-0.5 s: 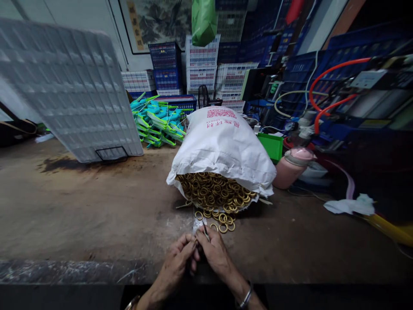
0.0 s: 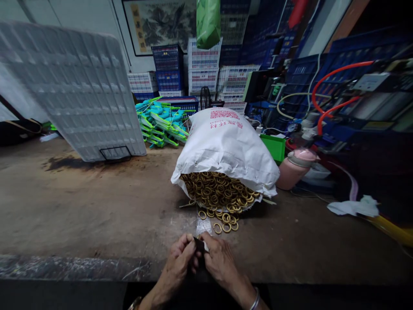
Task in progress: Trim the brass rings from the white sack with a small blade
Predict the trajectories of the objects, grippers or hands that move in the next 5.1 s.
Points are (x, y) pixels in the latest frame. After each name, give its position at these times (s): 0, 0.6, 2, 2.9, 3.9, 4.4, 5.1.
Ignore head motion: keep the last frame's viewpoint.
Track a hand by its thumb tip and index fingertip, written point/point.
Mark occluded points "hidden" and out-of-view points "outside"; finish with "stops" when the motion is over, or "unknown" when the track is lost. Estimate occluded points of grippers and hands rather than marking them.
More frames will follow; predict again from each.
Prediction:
small blade with white-wrapped handle: (203, 245) (201, 245) (194, 229) (206, 230) (193, 231) (190, 209) (198, 223)
brass ring: (196, 241) (193, 244) (186, 230) (192, 234) (185, 242) (166, 257) hidden
left hand: (198, 239)/(196, 246) (196, 244)/(194, 255) (189, 225)/(188, 234) (189, 233)/(190, 244) (183, 242)/(184, 252) (169, 235)/(174, 240) (160, 227)/(161, 231)
right hand: (209, 251)/(199, 245) (209, 250)/(201, 244) (192, 229)/(190, 228) (197, 226)/(196, 235) (201, 236)/(194, 232) (196, 214)/(192, 208) (195, 224)/(194, 223)

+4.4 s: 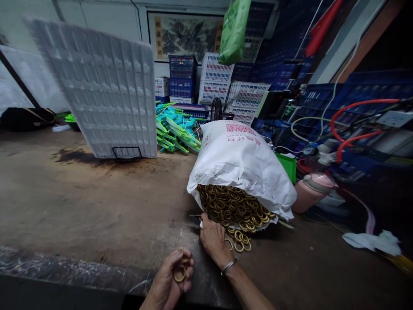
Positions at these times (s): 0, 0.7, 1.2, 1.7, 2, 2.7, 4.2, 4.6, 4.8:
small blade with white-wrapped handle: (200, 220) (209, 238) (204, 239) (215, 240) (212, 245) (202, 259) (233, 245) (222, 250) (213, 257)
brass ring: hidden (200, 240) (198, 245) (201, 253) (200, 256) (195, 251) (188, 274) hidden hidden
brass ring: hidden hidden hidden hidden hidden hidden (229, 245) (217, 254) (206, 256)
left hand: (184, 248)/(188, 254) (175, 239)/(174, 243) unknown
right hand: (206, 227)/(202, 220) (206, 239)/(204, 237) (204, 242)/(202, 241) (201, 243)/(204, 250) (201, 246)/(202, 254) (208, 265)/(198, 261) (234, 245)/(232, 239) (221, 252)/(219, 250) (212, 258)/(209, 254)

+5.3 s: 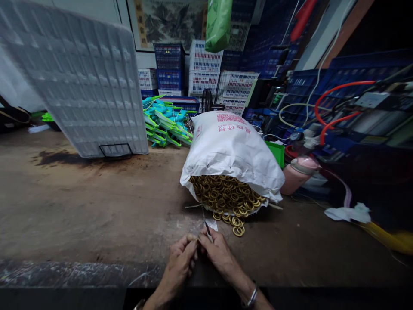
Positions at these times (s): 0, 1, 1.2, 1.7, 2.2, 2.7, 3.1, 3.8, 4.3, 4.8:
small blade with white-wrapped handle: (208, 232) (201, 245) (201, 246) (242, 227) (226, 225) (213, 227) (206, 229) (203, 238) (205, 235) (199, 248)
brass ring: (197, 241) (193, 241) (193, 243) (189, 245) (186, 254) (180, 257) hidden hidden hidden hidden
brass ring: hidden hidden hidden (236, 230) (222, 229) (206, 230) (197, 242) (190, 239) (193, 244) (192, 241)
left hand: (198, 239)/(199, 251) (192, 238)/(191, 248) (193, 240)/(191, 250) (190, 238)/(193, 250) (189, 243)/(191, 245) (189, 239)/(189, 237) (191, 240)/(195, 231) (191, 244)/(195, 247) (195, 240)/(195, 254) (192, 242)/(191, 248)
right hand: (199, 234)/(201, 242) (206, 253)/(196, 249) (209, 256)/(196, 248) (241, 230)/(238, 223) (226, 227)/(225, 220) (213, 229)/(210, 229) (198, 237)/(200, 239) (192, 236)/(197, 245) (196, 235)/(197, 245) (207, 256)/(195, 250)

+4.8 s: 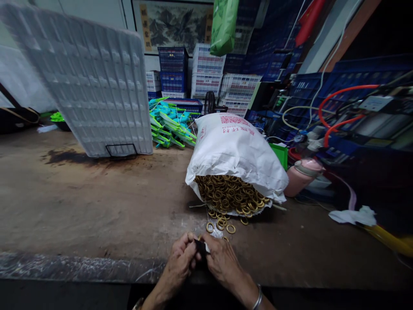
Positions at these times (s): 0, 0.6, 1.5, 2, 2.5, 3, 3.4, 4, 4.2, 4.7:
small blade with white-wrapped handle: (204, 246) (207, 241) (212, 229) (212, 237) (213, 234) (204, 246) (203, 246) (211, 234) stops
brass ring: (197, 239) (198, 248) (187, 251) hidden hidden hidden hidden hidden hidden hidden
brass ring: hidden hidden (209, 233) (198, 240) (200, 244) (198, 238) (197, 238) (199, 245) stops
left hand: (198, 240)/(196, 245) (200, 246)/(197, 257) (191, 238)/(191, 241) (200, 239)/(197, 248) (201, 244)/(198, 253) (199, 238)/(197, 245) (198, 239)/(195, 248) (199, 243)/(197, 254) (197, 244)/(196, 255) (199, 244)/(201, 254)
right hand: (212, 254)/(200, 248) (217, 251)/(206, 242) (212, 230)/(210, 228) (201, 236)/(205, 242) (204, 232)/(205, 241) (213, 256)/(200, 245) (214, 252)/(203, 242) (200, 233)/(201, 246) stops

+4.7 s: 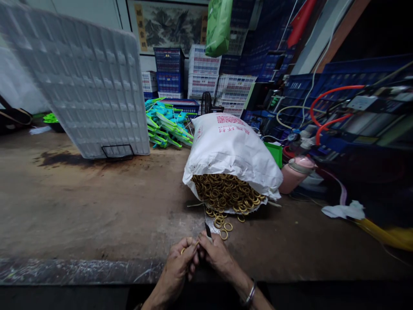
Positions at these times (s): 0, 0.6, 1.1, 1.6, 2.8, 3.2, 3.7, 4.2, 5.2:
small blade with white-wrapped handle: (209, 234) (211, 234) (206, 239) (207, 240) (205, 249) (233, 226) (232, 225) (224, 229) (221, 233)
brass ring: (197, 244) (197, 242) (196, 242) (197, 247) (199, 240) (203, 250) (196, 259) hidden hidden
brass ring: (223, 234) (223, 234) (223, 234) (223, 234) (223, 234) (223, 234) (223, 234) (212, 237) (203, 243)
left hand: (197, 242)/(199, 252) (197, 242)/(197, 252) (198, 242)/(196, 255) (199, 244)/(197, 258) (201, 242)/(198, 252) (202, 251)/(201, 261) (198, 246)/(199, 250) (201, 241)/(201, 242) (207, 241)/(203, 250)
right hand: (198, 234)/(199, 247) (199, 232)/(200, 248) (197, 237)/(199, 251) (198, 238)/(199, 253) (212, 255)/(203, 247) (237, 232)/(230, 226) (233, 227)/(230, 224) (214, 232)/(213, 231) unknown

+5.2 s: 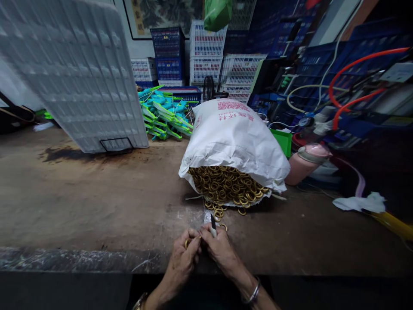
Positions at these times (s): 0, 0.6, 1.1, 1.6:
small blade with white-wrapped handle: (218, 227) (216, 230) (208, 244) (209, 243)

